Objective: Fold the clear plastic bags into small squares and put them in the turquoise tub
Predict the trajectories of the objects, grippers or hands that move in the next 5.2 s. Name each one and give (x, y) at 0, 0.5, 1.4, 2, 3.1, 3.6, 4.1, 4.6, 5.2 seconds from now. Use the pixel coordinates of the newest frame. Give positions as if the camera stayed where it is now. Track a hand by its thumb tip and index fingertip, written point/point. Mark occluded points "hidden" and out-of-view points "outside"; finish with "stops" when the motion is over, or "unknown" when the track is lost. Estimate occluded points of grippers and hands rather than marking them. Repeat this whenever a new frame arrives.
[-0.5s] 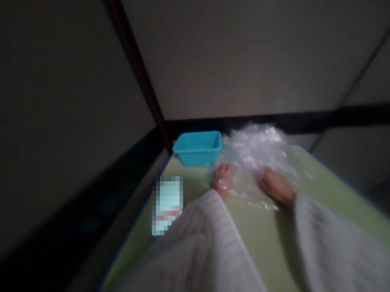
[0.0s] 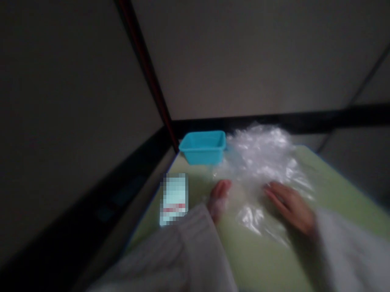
clear plastic bag: (253, 208) (266, 210) (257, 216) (257, 225) (258, 231) (258, 233) (257, 239) stops
left hand: (230, 184)/(231, 186) (214, 177)/(237, 184) (238, 206)/(229, 182) (230, 208)/(230, 194) (258, 252)/(259, 220) (266, 284)/(270, 236) (252, 237)/(261, 218) (266, 288)/(273, 239) outside/(281, 257)
right hand: (266, 192)/(264, 199) (279, 178)/(282, 192) (275, 189)/(280, 172) (266, 191)/(262, 180) (263, 202)/(256, 180) (269, 188)/(272, 165) (264, 206)/(247, 198) (263, 223)/(249, 202) (269, 224)/(253, 203)

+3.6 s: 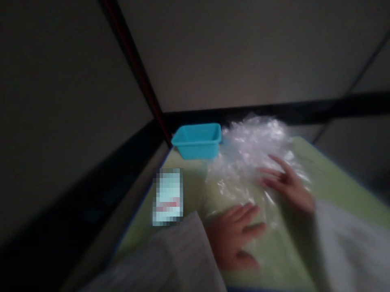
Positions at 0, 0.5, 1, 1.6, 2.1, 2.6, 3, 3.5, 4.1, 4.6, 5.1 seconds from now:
clear plastic bag: (256, 225) (254, 231) (256, 232) (256, 232) (256, 226) (257, 226) (257, 229) (258, 229) (259, 230) (256, 233) (254, 234)
left hand: (264, 275)/(267, 228) (250, 230)/(258, 211) (264, 278)/(270, 230) outside/(278, 248) outside/(285, 269) outside (262, 263)/(264, 217) outside/(280, 262) (235, 207)/(243, 200) (225, 191)/(233, 188) (229, 192)/(237, 188)
right hand: (266, 180)/(270, 157) (261, 199)/(244, 191) (260, 215)/(246, 196) (265, 216)/(250, 196) (265, 195)/(253, 179) (263, 204)/(247, 199) (264, 201)/(249, 189) (267, 199)/(251, 188) (272, 193)/(258, 187) (260, 250)/(240, 226) (252, 255)/(232, 211)

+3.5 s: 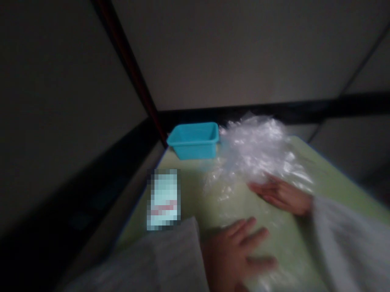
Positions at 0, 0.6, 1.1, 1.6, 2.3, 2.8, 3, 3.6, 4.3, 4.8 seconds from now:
left hand: outside/(278, 263) (233, 208)/(241, 201) (222, 192)/(230, 189) (226, 193)/(235, 188) (224, 194)/(235, 183) (245, 231)/(250, 204) (249, 235)/(247, 203) (246, 242)/(244, 201) outside/(279, 250) outside/(274, 251)
right hand: (264, 199)/(249, 188) (269, 193)/(256, 188) (259, 252)/(238, 227) (250, 257)/(230, 213) (259, 244)/(235, 213) (250, 220)/(240, 195) (252, 219)/(241, 193) (278, 217)/(264, 192) (280, 281)/(270, 229) (293, 279)/(277, 225)

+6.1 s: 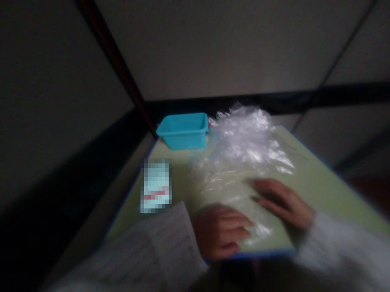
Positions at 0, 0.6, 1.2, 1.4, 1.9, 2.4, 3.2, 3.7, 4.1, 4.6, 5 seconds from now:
clear plastic bag: (240, 208) (240, 208) (239, 207) (240, 207) (247, 205) (246, 204) (243, 205) (247, 206) (248, 212) stops
left hand: (244, 252)/(251, 239) outside/(260, 249) outside/(261, 250) outside/(261, 250) outside/(260, 250) outside/(260, 250) outside/(264, 253) (235, 256)/(248, 212) (241, 273)/(255, 228) (216, 192)/(218, 189) (216, 188)/(216, 194)
right hand: (265, 203)/(255, 190) (275, 272)/(251, 217) (276, 276)/(250, 215) (283, 240)/(269, 198) (283, 187)/(286, 190) (283, 184)/(286, 187) (286, 217)/(269, 186) (296, 184)/(283, 169) unknown

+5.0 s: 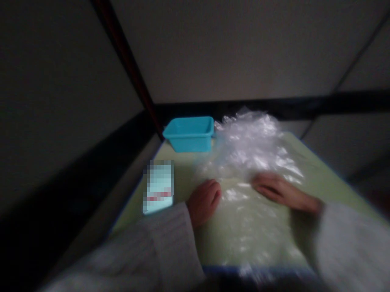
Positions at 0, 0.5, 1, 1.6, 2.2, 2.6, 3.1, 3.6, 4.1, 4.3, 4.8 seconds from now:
clear plastic bag: (251, 224) (253, 227) (255, 228) (256, 230) (255, 236) (254, 235) (255, 238) (254, 236) (254, 232) (253, 231) (253, 229)
left hand: (219, 193)/(219, 200) (220, 206)/(238, 197) (238, 234)/(245, 211) (241, 251)/(254, 226) (245, 259)/(254, 218) (257, 260)/(262, 217) (250, 258)/(254, 214) (221, 238)/(233, 209) (211, 203)/(211, 204) (210, 200)/(210, 203) (208, 189)/(209, 194)
right hand: (258, 191)/(251, 190) (259, 190)/(252, 185) (265, 188)/(252, 183) (268, 186)/(252, 178) (268, 197)/(269, 216) (267, 202)/(270, 220) (266, 202)/(269, 220) (267, 200)/(271, 216) (277, 180)/(278, 193) (275, 180)/(276, 191) (276, 179)/(273, 186)

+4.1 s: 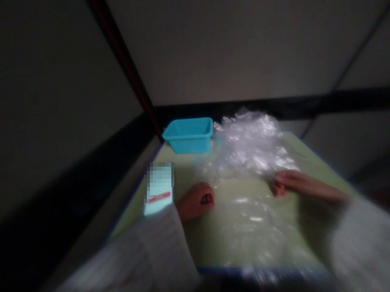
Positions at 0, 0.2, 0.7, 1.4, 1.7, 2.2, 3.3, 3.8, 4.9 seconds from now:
clear plastic bag: (255, 234) (254, 232) (254, 230) (253, 230) (254, 230) (256, 230) (260, 233) (259, 240) (263, 254)
left hand: (212, 204)/(212, 205) (211, 202)/(210, 204) (209, 190)/(209, 195) (217, 210)/(213, 209) (223, 252)/(232, 202) (226, 256)/(237, 208) (215, 199)/(218, 199) (218, 217)/(225, 214) (229, 218)/(236, 210)
right hand: (277, 180)/(279, 193) (276, 180)/(277, 191) (277, 179)/(274, 186) (317, 239)/(316, 248) (326, 248)/(322, 261) (315, 246)/(317, 247) outside/(272, 280) (265, 285)/(253, 261) outside/(261, 286)

